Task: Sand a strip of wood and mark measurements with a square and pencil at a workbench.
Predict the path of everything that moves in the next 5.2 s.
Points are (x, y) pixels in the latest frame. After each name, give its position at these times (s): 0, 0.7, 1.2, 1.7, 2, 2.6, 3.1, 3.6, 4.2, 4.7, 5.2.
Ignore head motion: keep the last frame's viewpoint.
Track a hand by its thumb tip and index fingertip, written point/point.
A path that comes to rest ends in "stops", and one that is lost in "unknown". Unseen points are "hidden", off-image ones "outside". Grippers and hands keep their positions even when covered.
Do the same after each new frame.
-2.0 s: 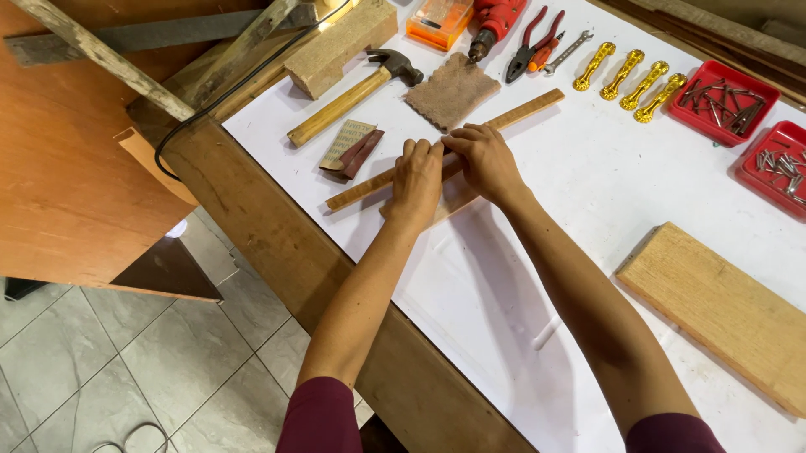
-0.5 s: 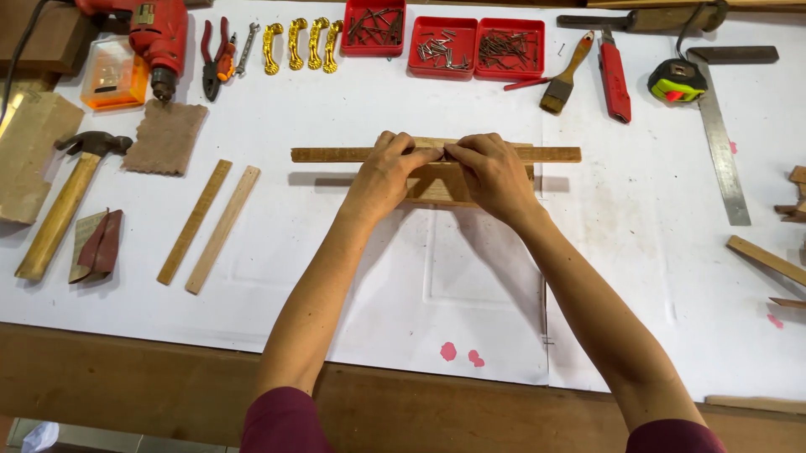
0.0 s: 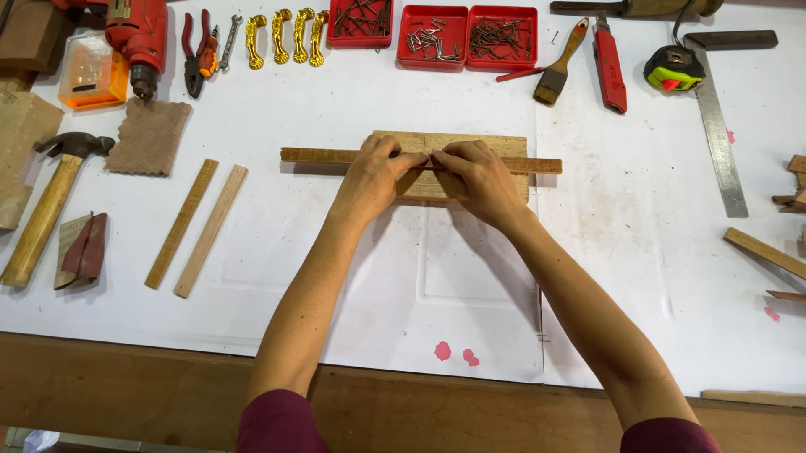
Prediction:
long dark wooden strip: (421, 160) (411, 153) (398, 157) (397, 154) (393, 151) (384, 156) stops
metal try square: (714, 123) (714, 123) (714, 123) (714, 123) (714, 123) (714, 123) (714, 123) (714, 123) (714, 123) (736, 96) (734, 96)
left hand: (400, 169)/(424, 158) (434, 164)/(437, 151) (427, 164)/(426, 156) (426, 160)/(426, 153) (444, 158)/(449, 140) (549, 158)/(558, 139) (615, 164)/(624, 149) (711, 154)/(727, 138) (728, 144)/(761, 132) (738, 146)/(752, 140) (739, 141)/(765, 140)
right hand: (440, 173)/(436, 153) (449, 169)/(446, 148) (443, 170)/(437, 150) (448, 166)/(437, 146) (464, 164)/(460, 133) (565, 164)/(573, 135) (631, 173)/(643, 146) (732, 165)/(750, 137) (750, 157)/(784, 132) (733, 164)/(762, 149) (727, 159)/(765, 152)

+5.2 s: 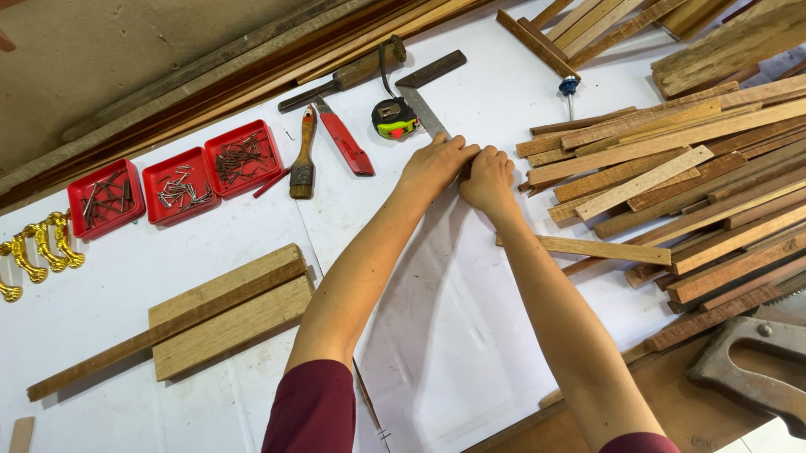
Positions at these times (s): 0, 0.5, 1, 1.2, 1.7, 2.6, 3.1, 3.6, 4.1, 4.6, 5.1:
metal try square: (436, 131) (436, 129) (439, 131) (437, 131) (408, 118) (226, 270) (188, 349) (203, 353) (216, 347) (222, 342) (224, 337)
left hand: (456, 166)/(472, 158) (464, 155)/(475, 152) (465, 160)/(475, 155) (465, 159)/(478, 154) (437, 153)/(453, 152) (242, 286)/(259, 275) (182, 364)/(194, 356) (195, 373)/(208, 349) (207, 367)/(213, 346) (212, 365)/(221, 343) (206, 337)/(212, 320)
right hand: (464, 178)/(486, 159) (466, 179)/(482, 161) (479, 173)/(482, 161) (486, 173)/(486, 160) (469, 176)/(470, 164) (293, 279)/(281, 275) (218, 347)/(201, 349) (237, 358)/(213, 360) (248, 366)/(222, 349) (251, 362)/(222, 348) (249, 330)/(219, 323)

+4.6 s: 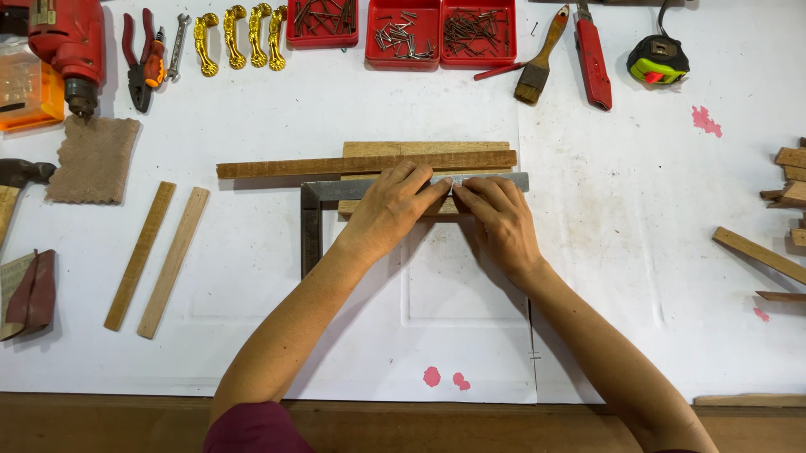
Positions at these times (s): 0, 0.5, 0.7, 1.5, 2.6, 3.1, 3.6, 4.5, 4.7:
red pencil: (500, 70) (500, 70) (500, 70) hidden (455, 125) (442, 167) (445, 177) (450, 173) (459, 172)
left hand: (427, 197)/(445, 182) (435, 170)/(448, 157) (455, 137)/(468, 120) (485, 62)/(488, 58) (440, 131)/(448, 126) (436, 202)/(438, 167) (447, 207)/(443, 165) (462, 206)/(452, 169) (467, 203)/(460, 165)
right hand: (465, 211)/(457, 184) (479, 182)/(466, 160) (494, 149)/(487, 120) (504, 76)/(507, 61) (464, 128)/(464, 122) (462, 190)/(463, 159) (478, 210)/(486, 155) (523, 199)/(522, 151) (522, 197)/(525, 157)

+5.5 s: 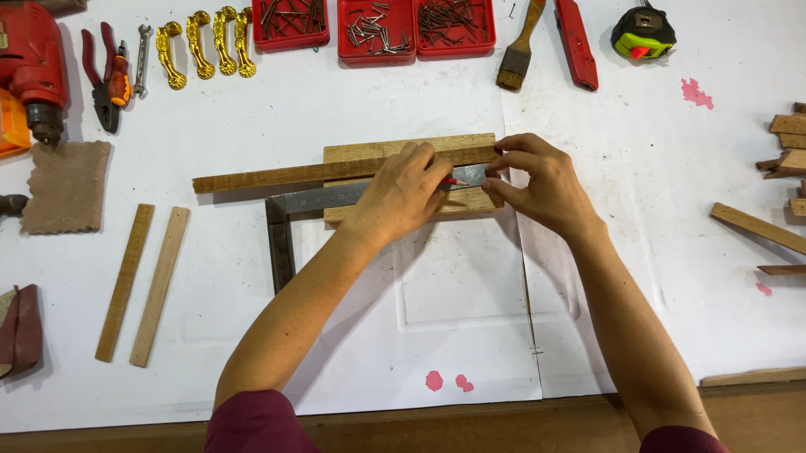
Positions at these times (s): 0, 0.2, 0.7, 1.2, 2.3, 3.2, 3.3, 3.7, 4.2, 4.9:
metal try square: (378, 191) (377, 189) (380, 192) (382, 188) (381, 184) (380, 187) (378, 186) (375, 182) (376, 179) (388, 168)
red pencil: (447, 181) (444, 183) (415, 190) (390, 190) (391, 166) (396, 164) (399, 166) (409, 176) (411, 177) (403, 164)
left hand: (442, 196)/(444, 172) (424, 185)/(433, 175) (401, 199)/(405, 188) (371, 195)/(386, 186) (376, 202)/(376, 174) (381, 205)/(383, 165) (387, 208)/(401, 163) (398, 204)/(418, 172) (399, 194)/(421, 168) (398, 184)/(417, 158)
right hand: (487, 184)/(491, 171) (486, 183)/(484, 155) (481, 184)/(471, 154) (490, 180)/(468, 156) (489, 181)/(466, 158) (490, 182)/(467, 161) (492, 183)/(468, 161) (489, 186)/(472, 163) (479, 187)/(477, 160) (441, 207)/(443, 170)

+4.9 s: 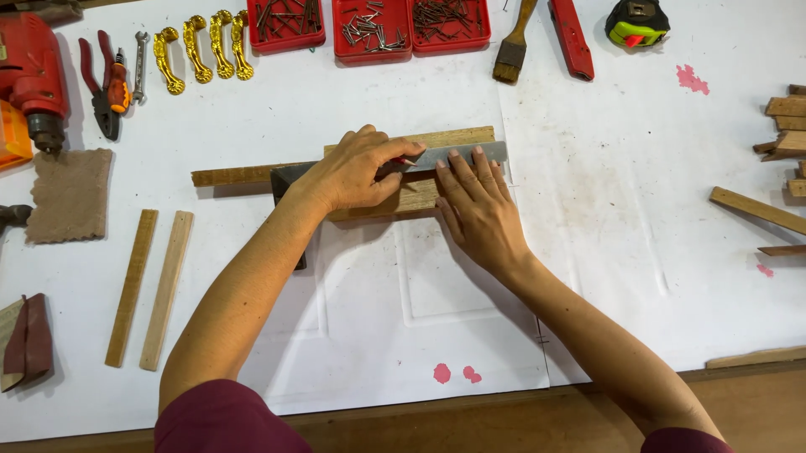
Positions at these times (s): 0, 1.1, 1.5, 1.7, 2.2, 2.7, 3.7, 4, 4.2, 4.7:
red pencil: (401, 160) (397, 162) (398, 164) (396, 162) (402, 149) (369, 153) (358, 177) (364, 187) (367, 191) (381, 179)
left hand: (396, 179)/(415, 153) (397, 187)/(416, 156) (400, 187)/(417, 159) (400, 186)/(411, 158) (401, 151)/(410, 144) (374, 193)/(379, 150) (365, 194)/(367, 167) (369, 197)/(384, 167) (372, 199)/(384, 174) (377, 178)/(381, 163)
right hand: (439, 201)/(440, 164) (443, 200)/(443, 169) (444, 201)/(443, 168) (443, 200)/(443, 167) (427, 210)/(434, 166) (438, 201)/(432, 166) (452, 183)/(434, 168) (455, 192)/(439, 172) (455, 185)/(434, 168) (441, 194)/(411, 167)

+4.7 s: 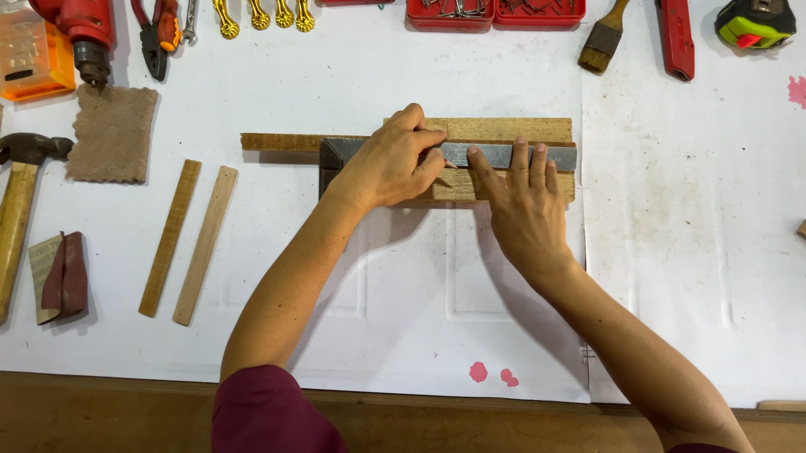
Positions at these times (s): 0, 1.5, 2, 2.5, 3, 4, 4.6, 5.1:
red pencil: (438, 157) (412, 122) (426, 117) stops
left hand: (436, 156)/(439, 140) (429, 128)/(439, 124) (444, 121)/(443, 128) stops
right hand: (498, 181)/(472, 148) (456, 196)/(461, 157) (453, 199)/(454, 156) (441, 206)/(448, 159) (439, 208)/(458, 160) (436, 209)/(460, 155) stops

